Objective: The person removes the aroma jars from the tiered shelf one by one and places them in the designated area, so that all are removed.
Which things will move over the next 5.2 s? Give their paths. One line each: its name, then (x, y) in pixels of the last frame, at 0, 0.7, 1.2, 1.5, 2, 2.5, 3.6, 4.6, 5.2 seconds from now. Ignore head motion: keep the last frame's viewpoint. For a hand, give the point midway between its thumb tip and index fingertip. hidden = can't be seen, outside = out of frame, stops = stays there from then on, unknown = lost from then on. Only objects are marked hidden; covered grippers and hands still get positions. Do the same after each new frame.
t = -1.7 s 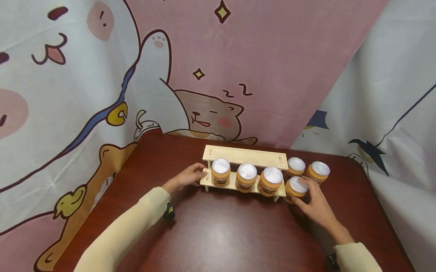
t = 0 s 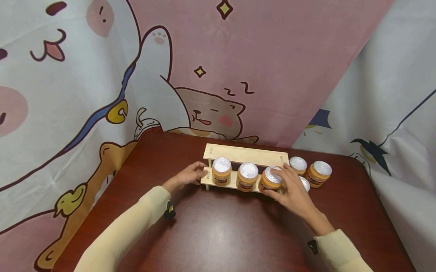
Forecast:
orange aroma jar with white lid: (272, 180) (271, 181) (279, 177) (283, 174) (287, 174) (298, 171) (313, 172) (319, 178) (323, 181)
right hand: (274, 183) (273, 182) (280, 177) (285, 176) (289, 175) (301, 171) (314, 171) (323, 175) (328, 179)

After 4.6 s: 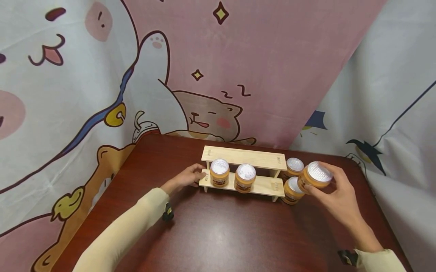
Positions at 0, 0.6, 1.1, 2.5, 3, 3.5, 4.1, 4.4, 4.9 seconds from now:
orange aroma jar with white lid: (315, 178) (319, 181) (323, 184) (325, 195) (322, 197) (319, 198) stops
right hand: (319, 175) (324, 179) (327, 181) (331, 193) (327, 194) (324, 195) (324, 196) (324, 196) (308, 183)

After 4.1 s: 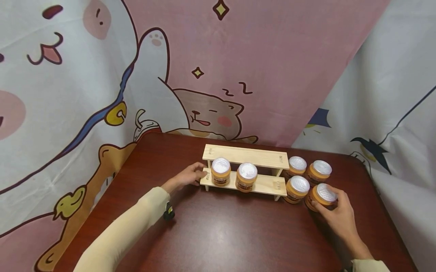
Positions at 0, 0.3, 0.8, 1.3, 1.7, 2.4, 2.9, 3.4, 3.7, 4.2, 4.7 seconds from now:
right hand: (327, 196) (327, 196) (311, 182) (256, 176) (249, 179) (246, 178) (246, 178) (247, 177) (248, 176) (249, 175) (251, 173)

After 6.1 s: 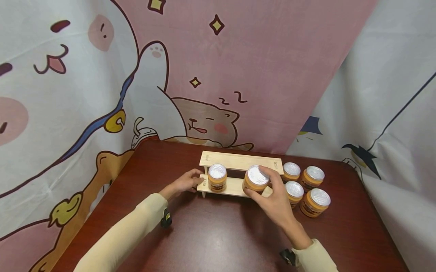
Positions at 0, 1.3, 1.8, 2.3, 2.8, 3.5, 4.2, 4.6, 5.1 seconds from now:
orange aroma jar with white lid: (256, 181) (270, 184) (274, 186) (278, 188) (281, 188) (286, 189) (287, 194) (290, 197) (290, 199)
right hand: (257, 179) (271, 184) (275, 185) (280, 186) (283, 187) (288, 188) (289, 192) (292, 196) (293, 199)

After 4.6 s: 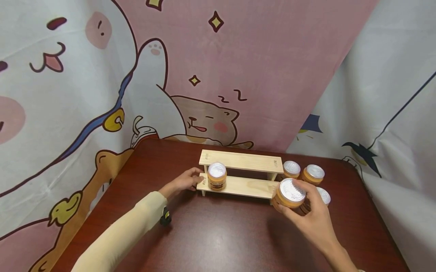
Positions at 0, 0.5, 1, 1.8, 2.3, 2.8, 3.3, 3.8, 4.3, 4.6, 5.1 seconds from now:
orange aroma jar with white lid: (290, 196) (290, 198) (291, 200) (291, 204) (291, 206) (293, 207) (295, 209) (296, 211) stops
right hand: (292, 195) (293, 198) (294, 200) (295, 204) (295, 206) (295, 207) (298, 209) (300, 212) (300, 213) stops

